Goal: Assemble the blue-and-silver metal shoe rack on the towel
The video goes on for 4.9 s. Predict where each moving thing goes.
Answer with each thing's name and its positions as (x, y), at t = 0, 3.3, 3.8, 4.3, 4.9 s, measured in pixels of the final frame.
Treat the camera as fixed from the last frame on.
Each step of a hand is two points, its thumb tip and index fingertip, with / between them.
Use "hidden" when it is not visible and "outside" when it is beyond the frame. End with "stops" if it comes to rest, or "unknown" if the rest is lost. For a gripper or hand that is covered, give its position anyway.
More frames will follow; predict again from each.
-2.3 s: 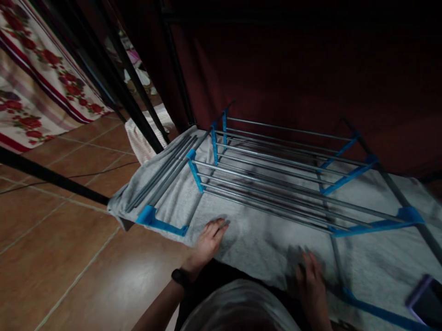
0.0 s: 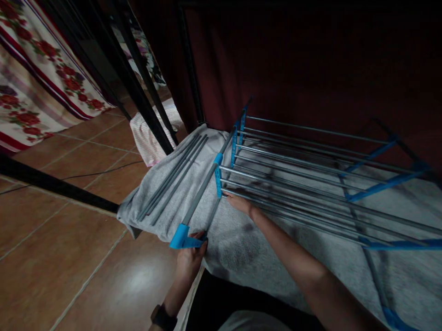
left hand: (204, 242)/(204, 234) (220, 203)/(219, 209) (217, 207)/(215, 210) (216, 208)/(220, 201) (217, 207)/(217, 203)

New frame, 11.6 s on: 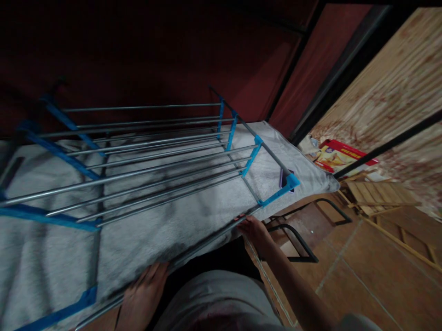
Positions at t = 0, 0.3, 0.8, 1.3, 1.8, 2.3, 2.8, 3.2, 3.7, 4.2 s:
blue-and-silver metal shoe rack: (169, 173) (169, 173) (169, 173) (169, 173) (169, 180) (174, 179) (175, 177) (176, 177) stops
silver metal rod: (190, 253) (200, 245) (197, 251) (201, 250) (202, 249) (204, 246) (204, 246) stops
left hand: (161, 274)/(168, 267) (166, 274)/(176, 261) (174, 267)/(180, 258) (179, 274)/(183, 259) (85, 321)/(80, 311) (95, 313)/(96, 302) (95, 311)/(97, 296) (94, 310)/(97, 296) (93, 310)/(98, 296) (90, 308)/(93, 293)
right hand: (247, 218)/(243, 218) (243, 230)/(238, 232) (155, 271)/(146, 280) (106, 309)/(101, 311) (104, 305)/(98, 311) (108, 303)/(100, 308) (108, 303)/(102, 308) (108, 303)/(104, 307) (118, 299)/(123, 291) (115, 296)/(122, 293)

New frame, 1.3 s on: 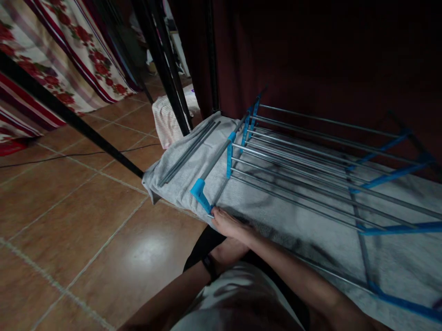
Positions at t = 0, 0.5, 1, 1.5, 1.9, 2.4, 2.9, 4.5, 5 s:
blue-and-silver metal shoe rack: (294, 175) (292, 177) (292, 178) (292, 177) (292, 177) (292, 177) (291, 175) (286, 168) (286, 168)
silver metal rod: (278, 249) (280, 250) (280, 249) (280, 249) (281, 248) (281, 247) (279, 245) (267, 233) (272, 236)
left hand: (252, 246)/(259, 239) (209, 216)/(208, 208) (210, 216)/(211, 211) (210, 214)/(213, 208) (210, 214)/(213, 209) (210, 214)/(213, 209) (209, 211)/(212, 205) unknown
right hand: (214, 219)/(211, 217) (215, 217)/(210, 216) (214, 217)/(210, 215) (215, 217)/(210, 216) (215, 217)/(211, 217) (219, 220)/(221, 219) (220, 218)/(220, 219) (287, 249)/(293, 252) (346, 286)/(341, 276)

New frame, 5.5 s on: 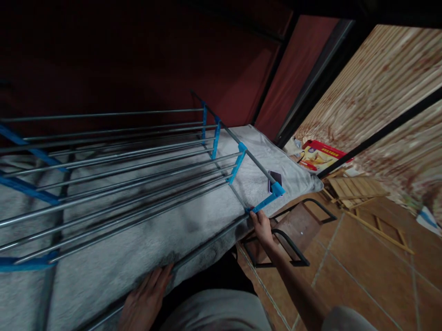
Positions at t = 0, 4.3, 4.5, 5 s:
silver metal rod: (178, 265) (167, 280) stops

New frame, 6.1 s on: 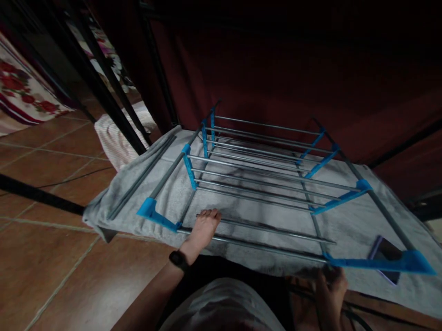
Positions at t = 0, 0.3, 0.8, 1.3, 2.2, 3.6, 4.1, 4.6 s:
silver metal rod: (261, 228) (264, 226) (264, 226) (259, 225) (246, 223) (246, 229) (247, 224) (246, 220)
left hand: (215, 221)/(219, 222) (213, 216)/(220, 214) (215, 217)/(219, 215) (225, 218)/(229, 216) (226, 223)/(230, 220) (248, 232)/(249, 230) (246, 226)/(247, 226) (245, 222)/(245, 222)
right hand: (320, 269)/(325, 260) (317, 279)/(320, 271) (287, 241)/(287, 231) (284, 235)/(283, 229) (284, 237)/(279, 234) (299, 245)/(295, 241) (316, 256)/(311, 247) (356, 262)/(360, 257)

